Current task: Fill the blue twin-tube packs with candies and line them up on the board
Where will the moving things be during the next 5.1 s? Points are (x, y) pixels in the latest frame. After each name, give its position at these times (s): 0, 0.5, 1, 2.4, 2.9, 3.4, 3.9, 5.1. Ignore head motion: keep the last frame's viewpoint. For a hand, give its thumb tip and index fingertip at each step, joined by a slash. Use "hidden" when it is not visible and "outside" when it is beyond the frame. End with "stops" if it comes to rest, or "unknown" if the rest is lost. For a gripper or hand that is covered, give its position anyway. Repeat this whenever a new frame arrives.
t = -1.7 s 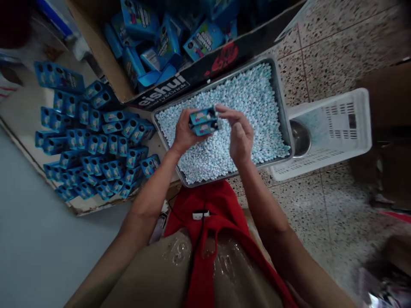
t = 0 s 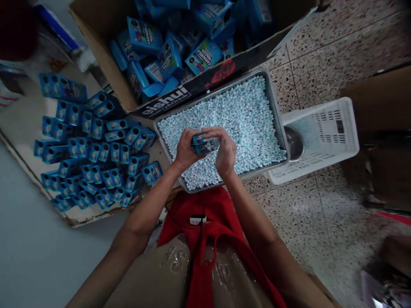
pair of blue candy packs: (203, 143) (195, 142) (189, 140) (220, 146) (180, 189) (140, 191) hidden hidden
blue candy pack: hidden hidden hidden hidden hidden hidden (102, 83) (160, 85)
blue candy pack: hidden hidden hidden hidden hidden hidden (160, 65) (195, 100)
left hand: (212, 151)/(202, 134) (202, 155)/(193, 133) (198, 156)/(188, 133) (224, 156)/(212, 139) (188, 200)/(170, 188) (146, 188)/(133, 193) (106, 96)/(99, 94) (168, 92)/(163, 85)
right hand: (225, 139)/(203, 138) (223, 142)/(238, 127) (222, 128)/(221, 132) (219, 160)/(225, 137) (188, 193)/(179, 180) (172, 123)/(169, 113) (158, 71)/(173, 64) (209, 100)/(207, 100)

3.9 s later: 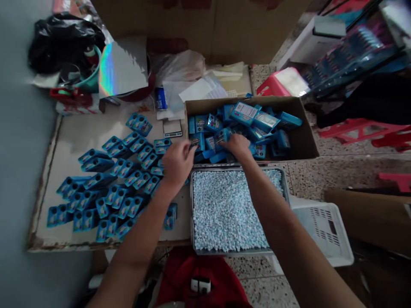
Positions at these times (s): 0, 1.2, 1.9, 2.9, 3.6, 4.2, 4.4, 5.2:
blue candy pack: (196, 143) (242, 165) (205, 200) (238, 199) (233, 196) (231, 195) (230, 193) (211, 189)
blue candy pack: (222, 139) (257, 179) (210, 212) (240, 208) (234, 205) (233, 204) (233, 201) (213, 200)
left hand: (193, 150)/(189, 147) (250, 173)/(239, 162) (210, 210)/(203, 195) (242, 220)/(237, 195) (236, 215)/(234, 194) (235, 213)/(233, 193) (235, 211)/(230, 190) (218, 209)/(208, 187)
right hand: (220, 142)/(230, 141) (272, 185)/(262, 180) (262, 186)/(258, 182) unknown

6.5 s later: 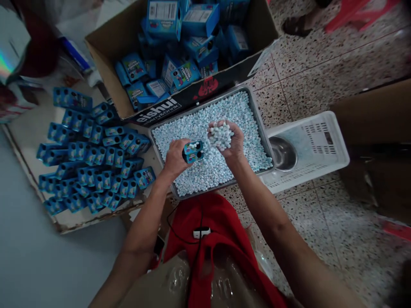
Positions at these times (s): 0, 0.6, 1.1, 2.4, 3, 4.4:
blue candy pack: (193, 148) (188, 142) (176, 142) (181, 146) (193, 146) (178, 156)
blue candy pack: (195, 156) (192, 150) (181, 151) (183, 154) (196, 156) (183, 164)
left hand: (193, 160)/(191, 143) (197, 156)/(188, 139) (188, 154)/(173, 140) (183, 157)/(177, 142) (201, 166)/(190, 144) (187, 168)/(174, 155)
right hand: (228, 121)/(221, 127) (209, 122)/(199, 135) (205, 168)/(205, 154) (215, 148)/(215, 149) (195, 165)/(199, 142) (211, 134)/(210, 139)

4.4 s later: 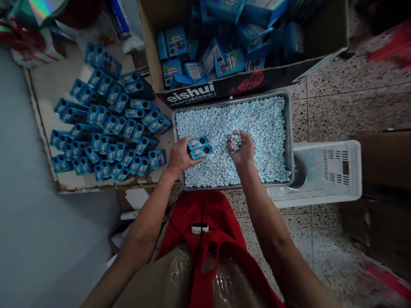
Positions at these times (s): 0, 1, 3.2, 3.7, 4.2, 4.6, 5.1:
blue candy pack: (198, 143) (190, 163) hidden hidden hidden hidden hidden
blue candy pack: (201, 152) (195, 174) hidden hidden hidden hidden hidden
blue candy pack: hidden hidden outside outside (199, 5) (190, 35) (227, 142)
blue candy pack: (229, 63) (229, 63) (229, 63) (223, 63) (229, 61) (223, 66) (235, 154)
left hand: (203, 157)/(194, 141) (198, 182)/(182, 162) (121, 144)/(108, 141) outside outside (183, 7)/(180, 23) (229, 128)/(225, 133)
right hand: (239, 128)/(235, 134) (196, 178)/(198, 155) (159, 167)/(163, 156) (231, 62)/(228, 43) (224, 66)/(220, 43) (205, 86)/(238, 53) (225, 159)/(246, 135)

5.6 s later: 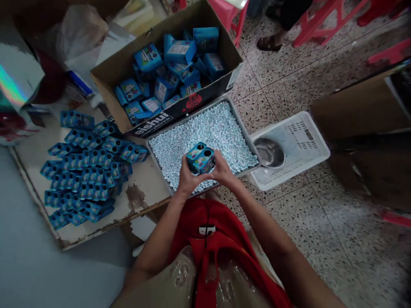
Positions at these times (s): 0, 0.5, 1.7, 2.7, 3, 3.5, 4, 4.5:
blue candy pack: (196, 154) (183, 163) (195, 148) (184, 152) (188, 155) (188, 151) (168, 148) (175, 150)
blue candy pack: (204, 161) (190, 167) (194, 158) (188, 159) (190, 161) (190, 158) (173, 156) (178, 157)
left hand: (209, 171)/(192, 155) (197, 171)/(182, 166) (196, 167)/(197, 150) (192, 165)/(184, 151) (193, 165)/(185, 151) (196, 161)/(186, 148) (178, 161)/(165, 147) (182, 162)/(173, 148)
right hand: (196, 177)/(203, 153) (188, 183)/(194, 169) (202, 136)/(194, 140) (202, 137)/(194, 140) (202, 136)/(194, 139) (193, 141)/(184, 148) (192, 172)/(197, 156) (193, 138)/(196, 138)

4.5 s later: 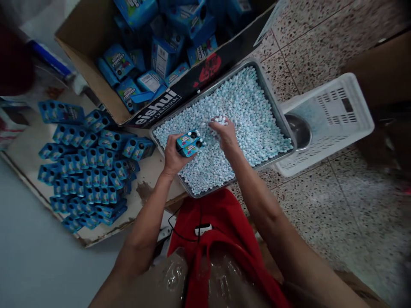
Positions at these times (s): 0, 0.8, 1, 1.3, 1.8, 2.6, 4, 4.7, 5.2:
blue candy pack: (187, 139) (190, 140) (185, 138) (182, 141) (188, 139) (198, 138) (172, 145) (194, 141) (197, 145)
blue candy pack: (192, 148) (195, 149) (189, 147) (186, 149) (192, 148) (202, 147) (178, 153) (200, 150) (199, 154)
left hand: (197, 153)/(185, 138) (201, 154)/(187, 137) (198, 152)/(183, 137) (195, 154)/(178, 138) (199, 154)/(186, 136) (204, 151)/(196, 134) (188, 158)/(170, 142) (200, 155)/(192, 138) (206, 163)/(194, 142)
right hand: (210, 122)/(212, 122) (231, 140)/(229, 131) (235, 133)/(248, 120) (201, 132)/(213, 119) (228, 132)/(225, 138) (241, 113)/(224, 121) (189, 137)/(193, 125) (214, 122)/(214, 135) (223, 132)/(223, 131)

